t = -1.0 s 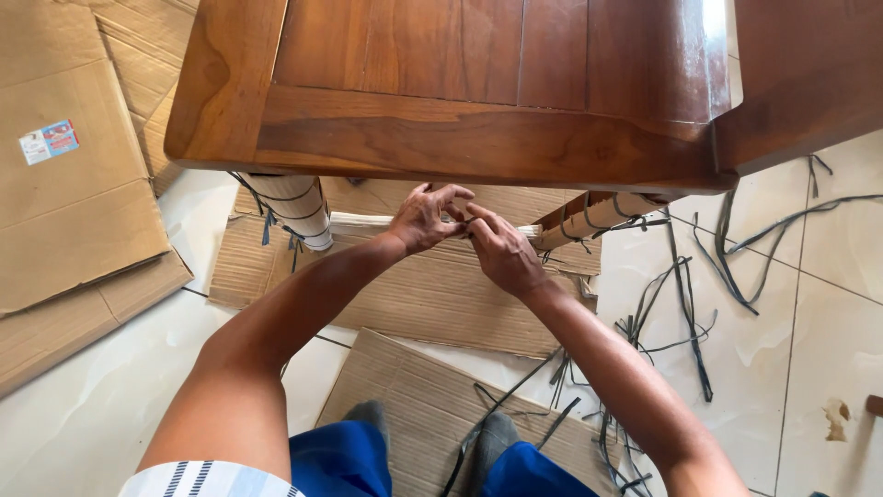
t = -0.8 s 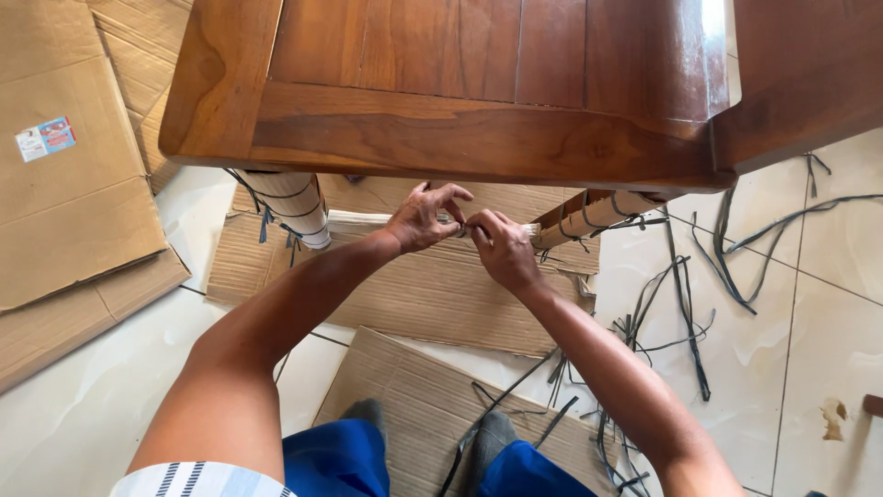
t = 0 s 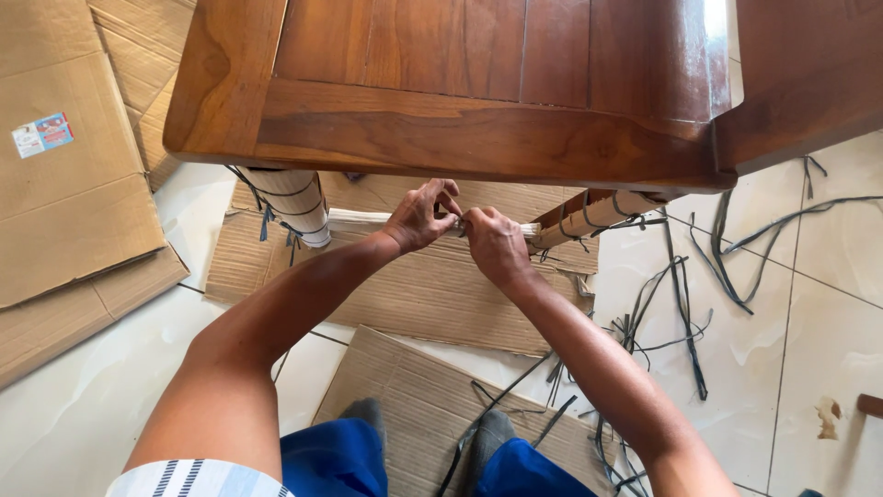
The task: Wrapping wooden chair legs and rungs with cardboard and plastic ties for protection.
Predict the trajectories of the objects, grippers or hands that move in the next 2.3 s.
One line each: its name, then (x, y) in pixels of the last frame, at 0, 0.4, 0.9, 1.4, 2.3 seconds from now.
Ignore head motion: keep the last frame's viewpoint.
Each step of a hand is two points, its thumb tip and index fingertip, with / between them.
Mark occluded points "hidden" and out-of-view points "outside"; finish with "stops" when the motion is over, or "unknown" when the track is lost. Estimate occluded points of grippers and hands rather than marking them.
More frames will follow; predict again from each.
left hand: (452, 221)/(455, 195) (451, 214)/(452, 206) (450, 228)/(450, 216) (446, 219)/(445, 218) (442, 203)/(438, 206)
right hand: (467, 224)/(465, 221) (460, 227)/(458, 225) (462, 218)/(458, 223) (453, 225)/(453, 222) (450, 248)/(450, 241)

